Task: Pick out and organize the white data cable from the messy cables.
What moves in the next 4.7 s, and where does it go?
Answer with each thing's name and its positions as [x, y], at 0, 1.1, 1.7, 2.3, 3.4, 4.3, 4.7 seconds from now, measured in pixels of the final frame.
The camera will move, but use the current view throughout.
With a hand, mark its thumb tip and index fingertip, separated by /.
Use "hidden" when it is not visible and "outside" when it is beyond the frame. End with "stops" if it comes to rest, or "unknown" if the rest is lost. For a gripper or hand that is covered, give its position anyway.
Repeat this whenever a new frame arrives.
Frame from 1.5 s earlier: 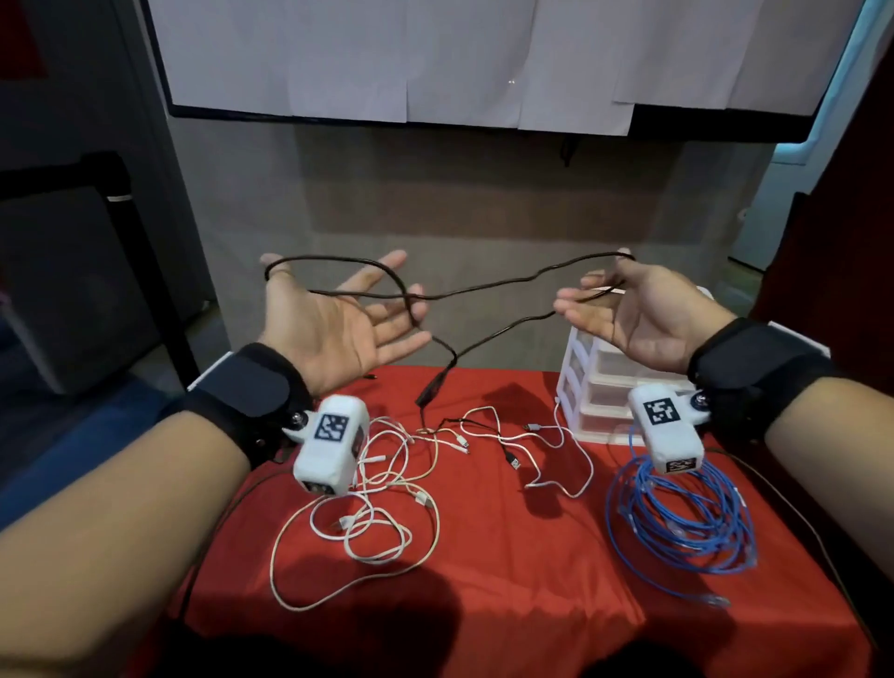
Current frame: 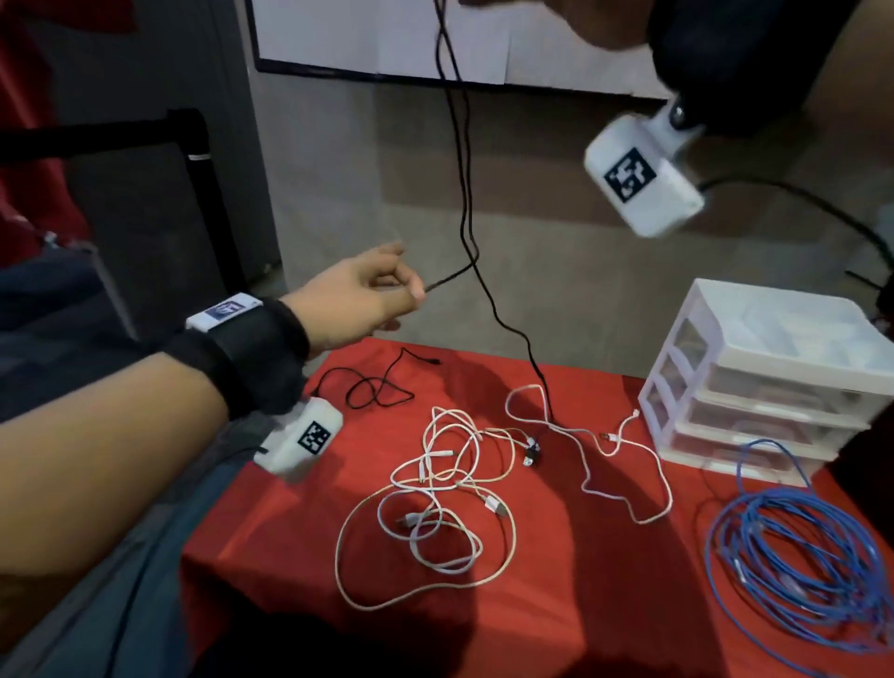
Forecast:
white USB data cable: [450, 450] [450, 450] [450, 450] [450, 450] [462, 454] [448, 472] [448, 472]
black USB cable: hidden [338, 330] [377, 388] [376, 396] stops
cream flat cable: [426, 545] [426, 545] [426, 545] [466, 535] [632, 282] [520, 292] [553, 298]

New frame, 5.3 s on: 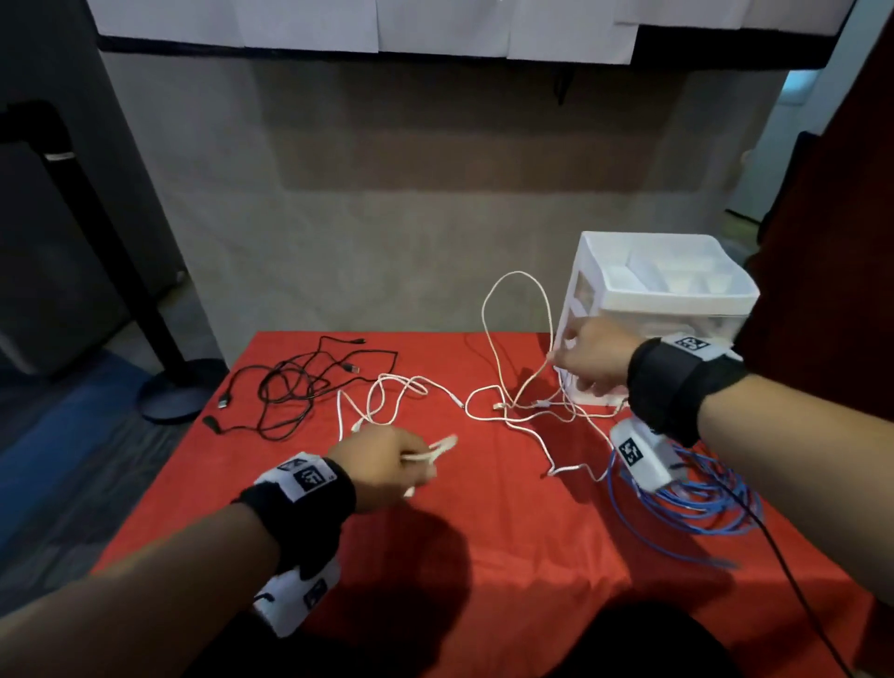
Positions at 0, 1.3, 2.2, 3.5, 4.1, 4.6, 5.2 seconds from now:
white USB data cable: [374, 408] [374, 408] [335, 439] [575, 460] [654, 496] [611, 511] [587, 447]
black USB cable: [279, 391] [279, 391] [279, 391] [289, 386] [330, 383] [490, 422] [459, 464]
thin black cable: [310, 375] [310, 375] [310, 375] [315, 373] [349, 368] [480, 395] [468, 416]
cream flat cable: [520, 335] [497, 353] stops
white charging cable: [423, 452] [468, 317] [541, 363] [527, 439] stops
left hand: [433, 471]/[418, 482] [401, 304]/[402, 324] [347, 474]/[334, 451] [307, 407]/[297, 415] [365, 403]/[351, 388] [515, 466]/[501, 442] [434, 422]/[457, 414]
right hand: [549, 354]/[564, 353] [504, 288]/[491, 223] [561, 313]/[563, 331] [541, 409]/[545, 430] [638, 454]/[649, 477] [591, 457]/[600, 484] [560, 386]/[554, 420]

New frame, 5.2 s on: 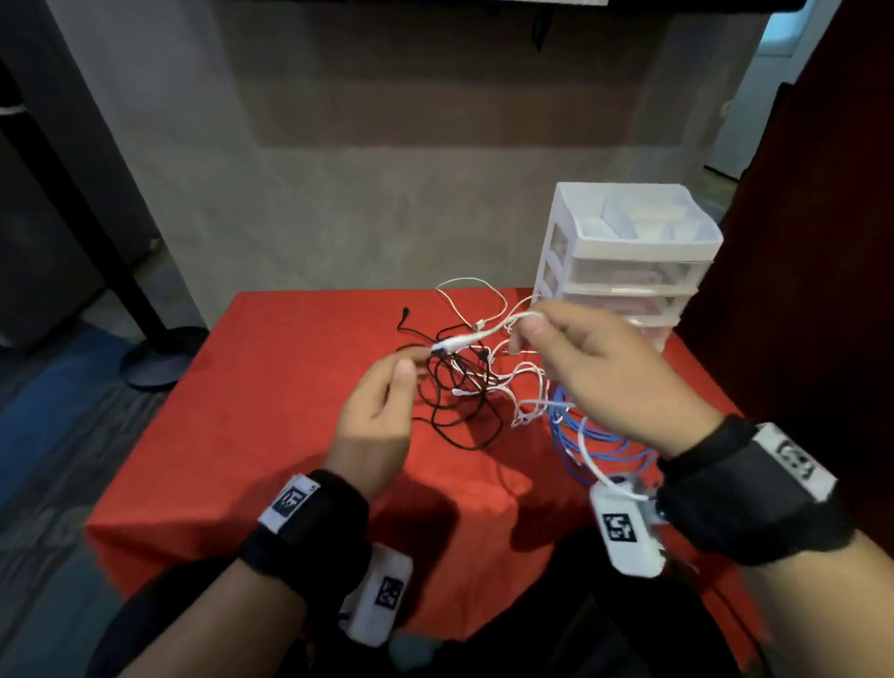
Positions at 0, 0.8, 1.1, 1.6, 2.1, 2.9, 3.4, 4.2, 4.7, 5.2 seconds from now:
white USB data cable: [552, 377] [410, 459] [483, 498] [448, 450] [440, 473] [432, 526] [445, 481] [410, 521] [424, 484] [431, 499]
left hand: [410, 361]/[433, 355] [297, 446]/[343, 468] [402, 487]/[450, 506] [380, 465]/[397, 482] [405, 470]/[417, 508] [393, 435]/[403, 468] [418, 456]/[434, 487] [379, 425]/[392, 445] [398, 456]/[420, 474] [406, 500]/[420, 493]
right hand: [525, 320]/[521, 352] [496, 482]/[491, 511] [495, 441]/[480, 467] [514, 427]/[506, 443] [470, 437]/[460, 447] [430, 524]/[422, 548] [457, 429]/[450, 464] [427, 532]/[428, 537] [423, 456]/[434, 460] [427, 444]/[442, 453]

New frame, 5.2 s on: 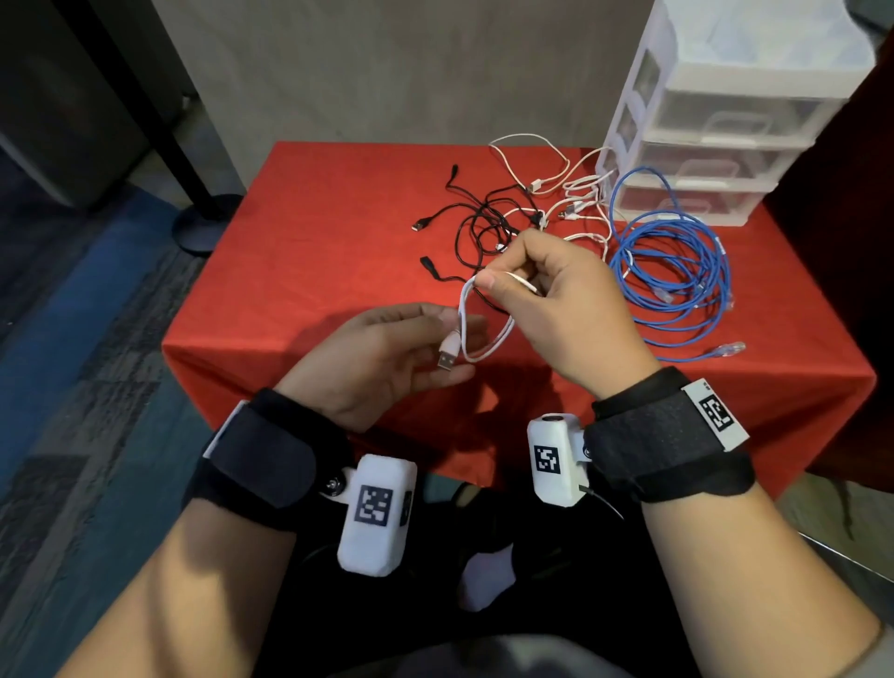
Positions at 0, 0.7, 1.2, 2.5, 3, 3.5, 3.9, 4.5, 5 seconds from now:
white USB data cable: [485, 316] [471, 329] [479, 341] [467, 323] [357, 257] [459, 313] [445, 324] [459, 323] [453, 324]
left hand: [456, 326]/[469, 326] [477, 326]/[473, 326] [469, 324]/[476, 322] [451, 282]/[452, 313] [304, 190]/[335, 204] [450, 271]/[460, 310] [406, 268]/[422, 298] [431, 282]/[448, 313] [427, 281]/[441, 315]
right hand: [480, 274]/[494, 286] [471, 292]/[477, 295] [474, 296]/[478, 302] [528, 228]/[530, 234] [459, 364]/[445, 367] [504, 255]/[496, 262] [493, 329]/[488, 336] [487, 288]/[470, 295] [453, 354]/[459, 346]

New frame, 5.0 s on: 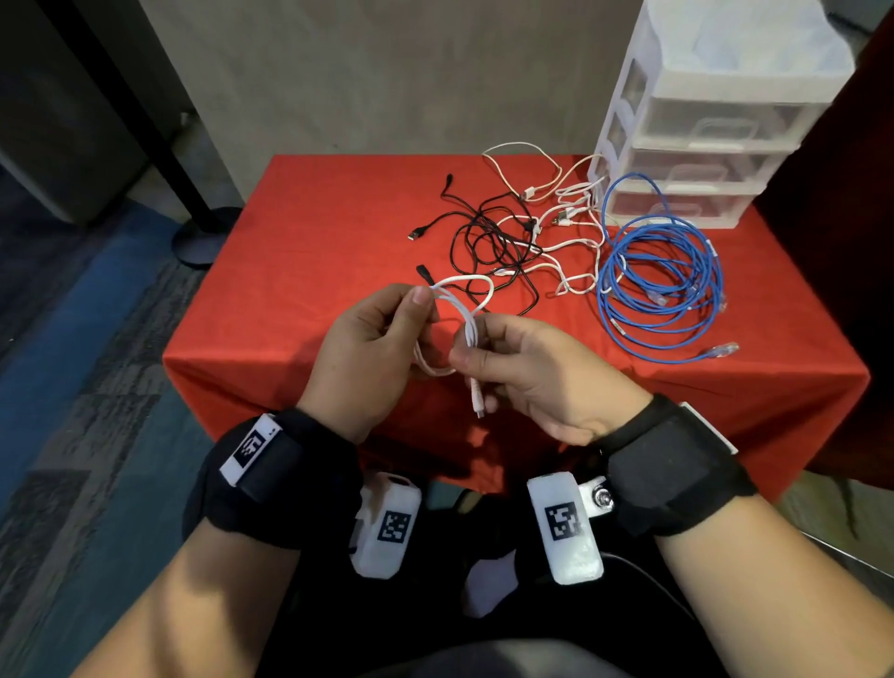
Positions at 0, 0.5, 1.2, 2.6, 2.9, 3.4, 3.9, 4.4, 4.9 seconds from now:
white USB data cable: [450, 330] [442, 310] [439, 309] [468, 345] [455, 339] [476, 332] [463, 335] [479, 330] [457, 342]
left hand: [423, 289]/[437, 322] [402, 273]/[430, 292] [399, 271]/[429, 290] [463, 320]/[462, 288] [439, 307]/[448, 305] [446, 299]/[468, 327] [436, 289]/[479, 317] [466, 298]/[473, 316] [448, 313]/[447, 338]
right hand: [450, 359]/[456, 352] [492, 314]/[498, 304] [461, 346]/[446, 336] [468, 299]/[467, 288] [462, 334]/[470, 295] [481, 296]/[471, 285] [468, 320]/[457, 292] [485, 303]/[482, 290] [477, 320]/[480, 313]

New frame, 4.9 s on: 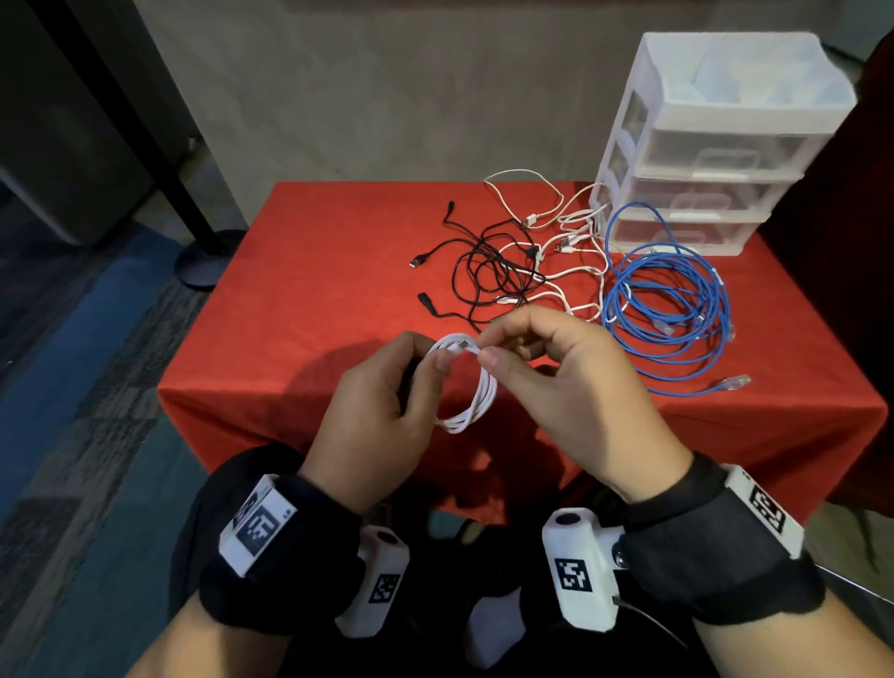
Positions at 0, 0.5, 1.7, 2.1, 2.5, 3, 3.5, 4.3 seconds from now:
white USB data cable: [460, 382] [466, 384] [485, 375] [481, 365] [487, 362] [490, 369] [500, 385] [497, 394]
left hand: [450, 352]/[449, 377] [452, 355]/[454, 380] [453, 355]/[481, 348] [431, 350]/[463, 350] [448, 369]/[469, 368] [455, 358]/[480, 365] [461, 378]/[478, 381] [439, 382]/[465, 382]
right hand: [480, 359]/[483, 352] [476, 366]/[483, 359] [498, 318]/[501, 327] [489, 328]/[481, 315] [493, 325]/[486, 312] [493, 332]/[485, 313] [490, 349]/[485, 348] [482, 356]/[477, 358]

